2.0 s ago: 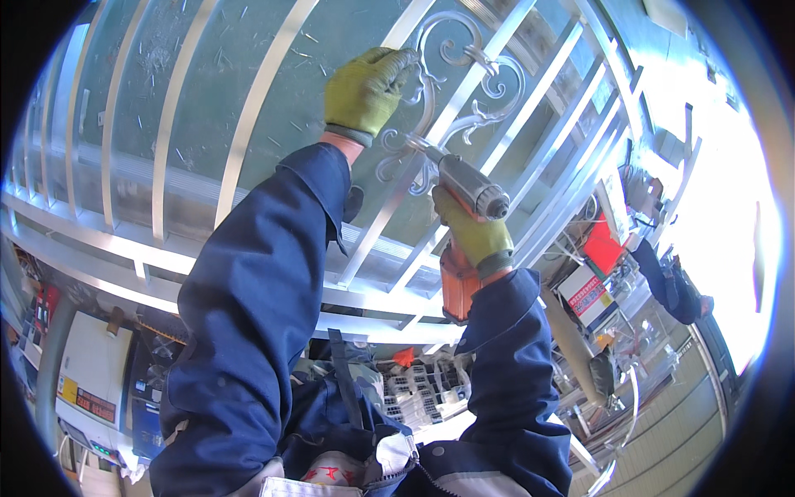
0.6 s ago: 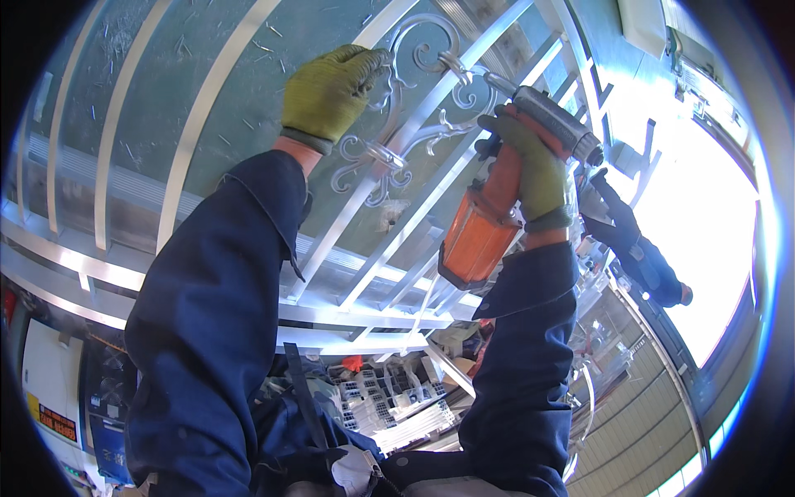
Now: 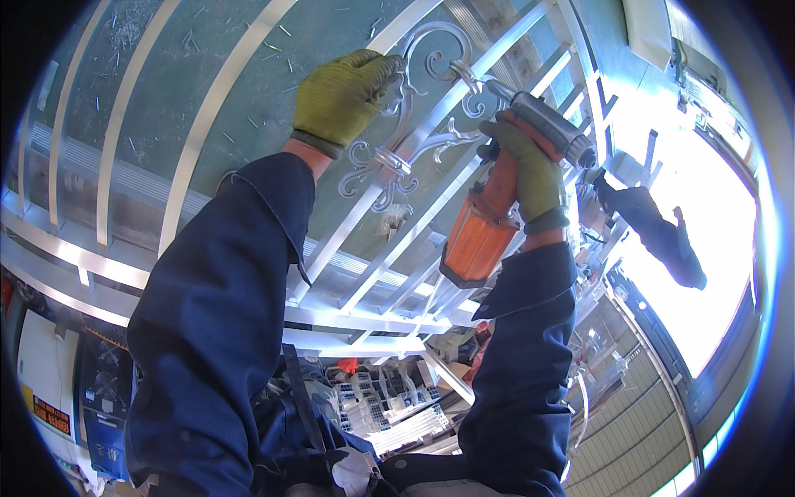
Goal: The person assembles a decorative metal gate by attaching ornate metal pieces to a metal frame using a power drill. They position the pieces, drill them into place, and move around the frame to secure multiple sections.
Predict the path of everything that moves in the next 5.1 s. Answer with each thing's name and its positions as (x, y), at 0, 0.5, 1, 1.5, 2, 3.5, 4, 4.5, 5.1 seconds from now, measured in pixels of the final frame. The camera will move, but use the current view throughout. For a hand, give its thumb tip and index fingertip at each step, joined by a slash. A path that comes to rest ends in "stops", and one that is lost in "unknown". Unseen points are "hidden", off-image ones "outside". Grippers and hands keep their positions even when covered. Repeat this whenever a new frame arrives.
orange and silver rivet gun (drill-like power tool): (511, 170) (508, 171) (503, 162) (507, 166) (503, 161) (342, 394) (112, 480) hidden hidden
left hand: (389, 81)/(398, 64) (396, 82)/(397, 65) (392, 80)/(402, 63) (390, 88)/(399, 69) (403, 96)/(410, 80) (54, 370)/(54, 356) unknown
right hand: (500, 132)/(495, 122) (495, 132)/(496, 122) (488, 122)/(486, 115) (495, 110)/(489, 120) (499, 111)/(492, 123) (313, 390)/(316, 369) (93, 469)/(93, 445) unknown

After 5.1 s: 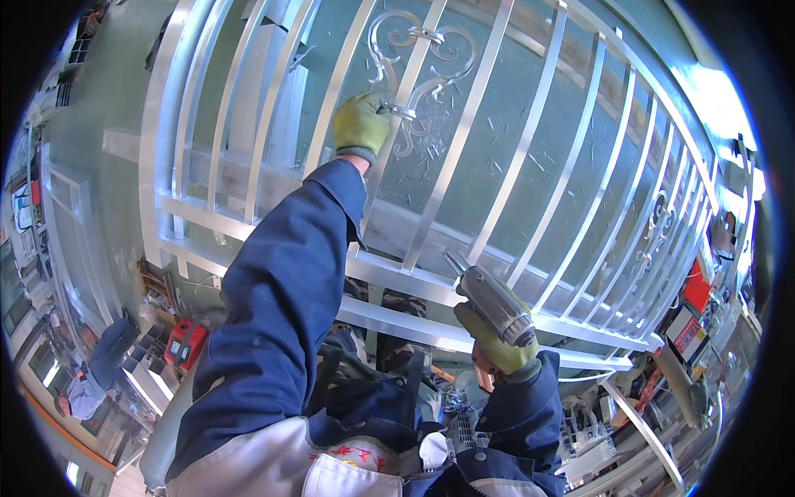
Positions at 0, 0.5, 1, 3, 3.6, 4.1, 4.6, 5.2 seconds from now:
orange and silver rivet gun (drill-like power tool): (491, 321) (489, 298) (458, 174) (434, 153) (418, 149) (418, 152) (425, 149) (446, 160)
left hand: (390, 106)/(390, 97) (403, 113)/(411, 99) (400, 141)/(395, 126) (427, 29)/(422, 23) (434, 31)/(429, 30) (447, 42)/(443, 35) (435, 48)/(415, 8) (361, 78)/(346, 82)
right hand: (460, 317)/(471, 283) (454, 287)/(468, 251) (427, 163)/(440, 142) (412, 145)/(426, 134) (399, 145)/(415, 137) (397, 146)/(415, 137) (406, 141)/(419, 136) (414, 149)/(425, 137)

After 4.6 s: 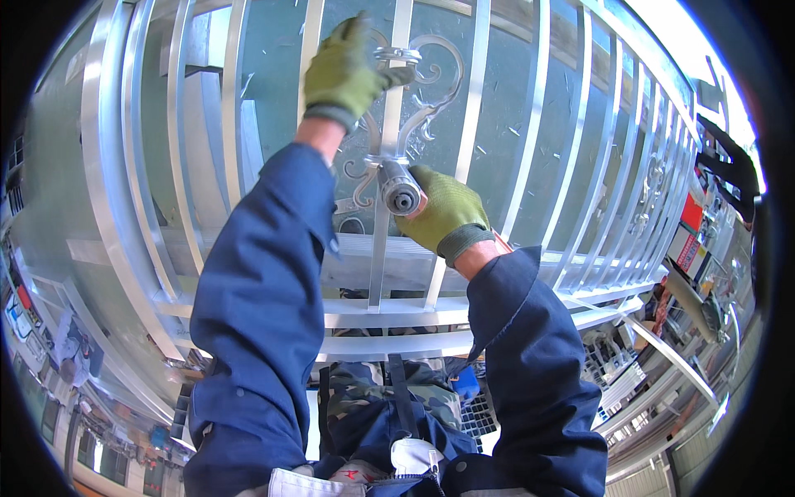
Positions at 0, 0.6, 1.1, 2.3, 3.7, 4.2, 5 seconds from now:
orange and silver rivet gun (drill-like power tool): (419, 203) (444, 209) (472, 218) (495, 102) (484, 98) stops
left hand: (399, 66)/(360, 19) (318, 123)/(299, 126) (321, 115)/(302, 122) (318, 122)/(297, 126) stops
right hand: (397, 202)/(407, 184) (407, 205)/(412, 181) (441, 206)/(443, 187) (447, 80)/(455, 67) (433, 78)/(445, 62) stops

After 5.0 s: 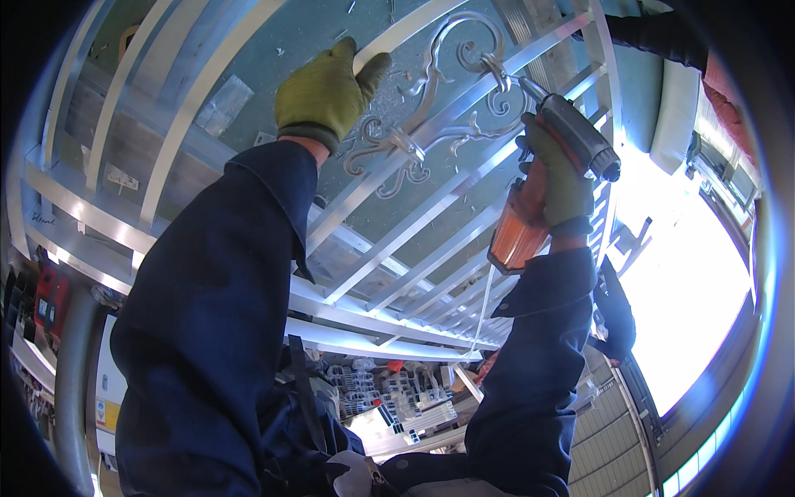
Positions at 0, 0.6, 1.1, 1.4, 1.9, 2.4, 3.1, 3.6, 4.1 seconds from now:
orange and silver rivet gun (drill-like power tool): (543, 176) (538, 161) (535, 160) (538, 160) (538, 160) (533, 160) (517, 158) (487, 254) (383, 368)
left hand: (385, 60)/(345, 41) (386, 58)/(348, 45) (387, 60)/(349, 48) (392, 64)/(354, 58) (392, 66)/(360, 61) (391, 68)/(362, 63) (385, 67)/(356, 57) (385, 58)/(355, 52) (374, 51)/(348, 39)
right hand: (531, 132)/(534, 122) (524, 120)/(519, 114) (520, 115)/(516, 117) (528, 115)/(518, 118) (526, 116)/(521, 107) (525, 114)/(522, 106) (508, 115)/(504, 111) (475, 236)/(480, 207) (362, 366)/(364, 340)

